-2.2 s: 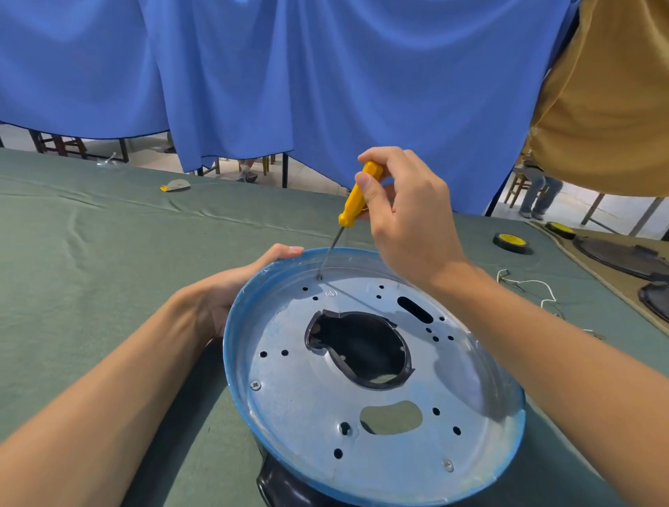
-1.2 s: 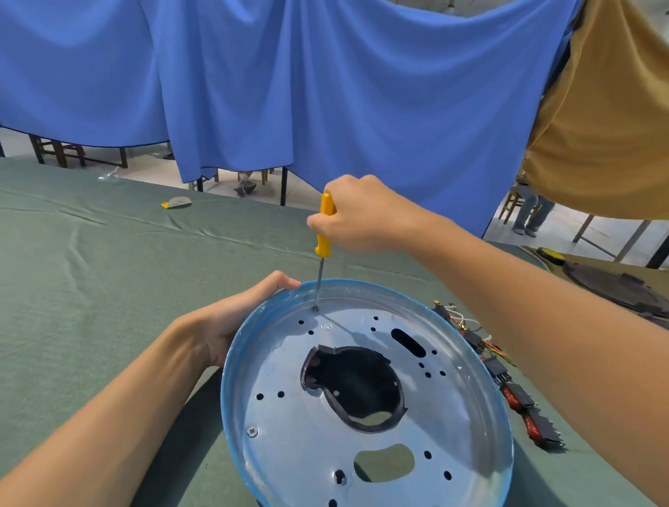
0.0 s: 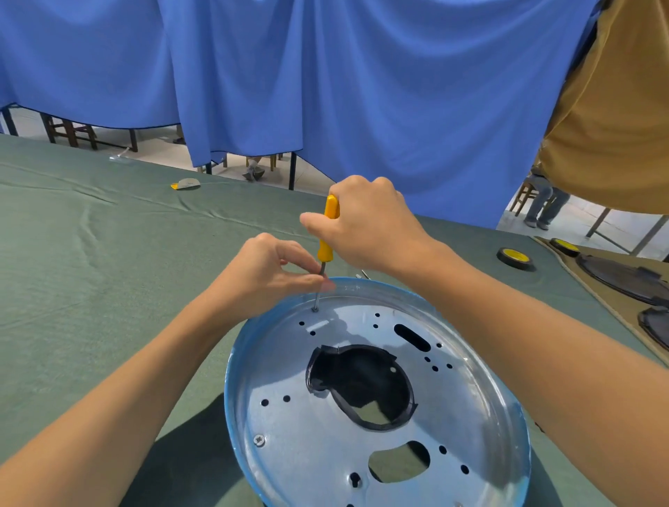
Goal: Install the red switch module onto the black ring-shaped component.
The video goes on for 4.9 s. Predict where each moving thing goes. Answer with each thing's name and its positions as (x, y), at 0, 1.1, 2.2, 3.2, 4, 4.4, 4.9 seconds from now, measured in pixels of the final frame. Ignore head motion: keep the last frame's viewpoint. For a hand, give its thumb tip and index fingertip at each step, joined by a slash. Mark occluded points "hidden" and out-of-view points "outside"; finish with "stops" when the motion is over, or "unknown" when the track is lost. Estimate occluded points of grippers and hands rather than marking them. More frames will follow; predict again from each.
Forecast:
right hand: (302, 213)/(341, 220) (312, 221)/(335, 230) (291, 220)/(336, 231) (307, 241)/(318, 233) (295, 232)/(330, 233) (294, 232)/(331, 235) (296, 237)/(315, 227)

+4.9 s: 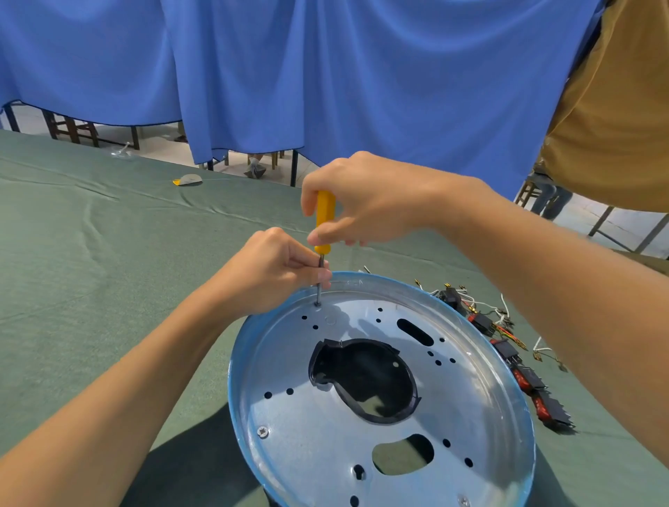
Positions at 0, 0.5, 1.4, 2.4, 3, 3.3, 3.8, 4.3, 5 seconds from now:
yellow-handled screwdriver: (323, 245) (327, 245) (333, 248) (334, 252) (337, 250) (337, 251) (335, 253) (331, 252) (338, 254)
left hand: (329, 276)/(334, 284) (335, 274)/(340, 283) (344, 285)/(340, 283) (330, 275)/(335, 283) (317, 271)/(328, 268) (317, 277)/(330, 276) (309, 298)/(318, 302) (312, 300)/(317, 305) (332, 296)/(318, 303)
right hand: (300, 231)/(319, 221) (304, 227)/(330, 222) (301, 221)/(344, 231) (303, 250)/(321, 241) (325, 245)/(333, 247) (323, 244)/(330, 245) (322, 246)/(329, 247) (321, 254)/(325, 254) (320, 236)/(342, 244)

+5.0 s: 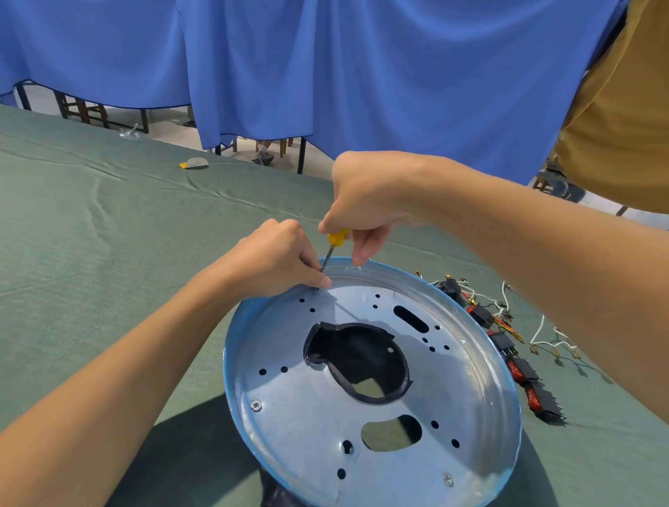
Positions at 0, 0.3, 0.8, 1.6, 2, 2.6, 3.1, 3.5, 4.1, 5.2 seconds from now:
yellow-handled screwdriver: (337, 238) (321, 230) (336, 230) (321, 229) (314, 230) (318, 232) (327, 233) (334, 234) stops
left hand: (330, 281)/(315, 287) (323, 280)/(302, 288) (337, 274)/(323, 277) (335, 261)/(336, 245) (328, 256)/(332, 253) (325, 258)/(326, 264) (332, 262)/(329, 270) (331, 265)/(327, 259) (331, 265)/(337, 275) (321, 281)/(329, 273)
right hand: (319, 220)/(341, 228) (312, 221)/(306, 214) (337, 197)/(351, 221) (320, 187)/(326, 190) (298, 217)/(311, 215) (297, 218)/(316, 214) (300, 211)/(333, 213) (320, 196)/(350, 207) (308, 229)/(325, 220) (316, 202)/(352, 221)

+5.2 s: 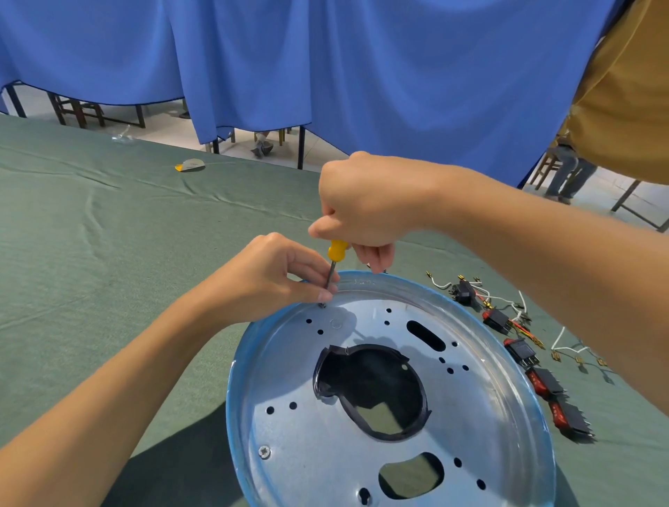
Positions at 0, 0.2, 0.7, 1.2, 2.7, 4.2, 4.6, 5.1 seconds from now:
yellow-handled screwdriver: (338, 250) (337, 252) (331, 250) (328, 250) (331, 244) (326, 250) (323, 250) (335, 254)
left hand: (328, 299)/(336, 290) (335, 291)/(336, 290) (337, 286)/(337, 289) (336, 282)/(340, 286) (323, 272)/(336, 270) (338, 290)/(329, 292) (334, 281)/(328, 296) (340, 282)/(317, 301)
right hand: (318, 217)/(359, 239) (306, 231)/(347, 241) (300, 226)/(338, 235) (308, 241)/(324, 242) (323, 241)/(325, 240) (312, 215)/(327, 233) (300, 237)/(326, 241) (308, 247)/(324, 247)

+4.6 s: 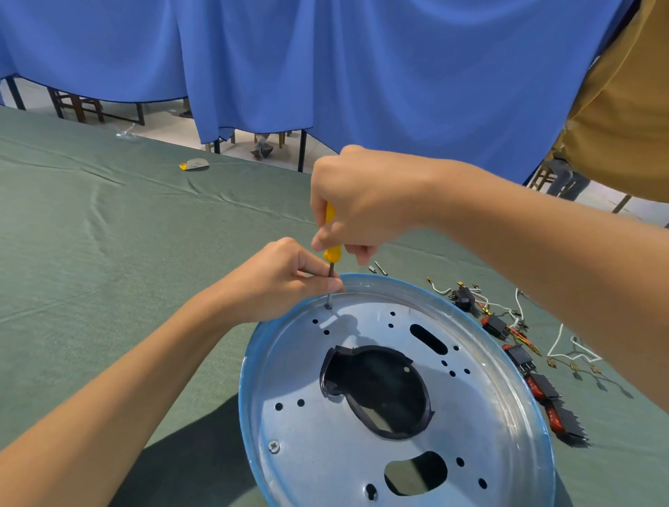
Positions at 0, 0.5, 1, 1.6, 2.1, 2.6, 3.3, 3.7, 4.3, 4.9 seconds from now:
yellow-handled screwdriver: (332, 252) (344, 256) (337, 257) (344, 254) (333, 256) (336, 253) (344, 256) (341, 254) (346, 254) (341, 249)
left hand: (341, 282)/(334, 297) (346, 284)/(324, 302) (347, 287)/(339, 293) (344, 280)/(329, 287) (345, 284)/(318, 299) (345, 280)/(319, 294) (349, 282)/(334, 297) (349, 286)/(335, 304) (346, 287)/(311, 304) (344, 284)/(307, 301)
right hand: (311, 238)/(337, 243) (319, 249)/(335, 249) (313, 246)/(334, 244) (322, 250)/(333, 246) (311, 242)/(329, 247) (308, 231)/(341, 240) (322, 236)/(362, 252) (315, 222)/(352, 233) (330, 234)/(350, 240) (318, 250)/(335, 241)

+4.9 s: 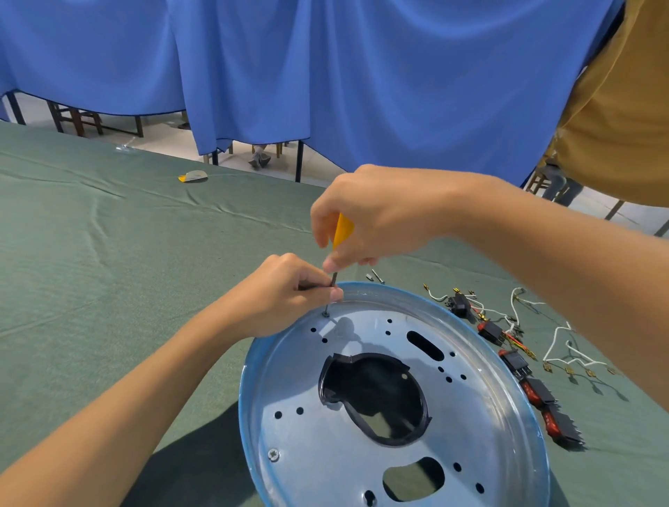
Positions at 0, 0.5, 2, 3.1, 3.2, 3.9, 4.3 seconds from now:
left hand: (341, 293)/(304, 310) (340, 288)/(336, 298) (345, 291)/(345, 294) (339, 286)/(347, 290) (342, 290)/(345, 286) (335, 286)/(341, 294) (333, 288)/(345, 296)
right hand: (314, 260)/(331, 251) (310, 237)/(334, 243) (317, 228)/(348, 240) (315, 236)/(338, 239) (310, 228)/(348, 240) (316, 253)/(338, 248) (314, 253)/(335, 250)

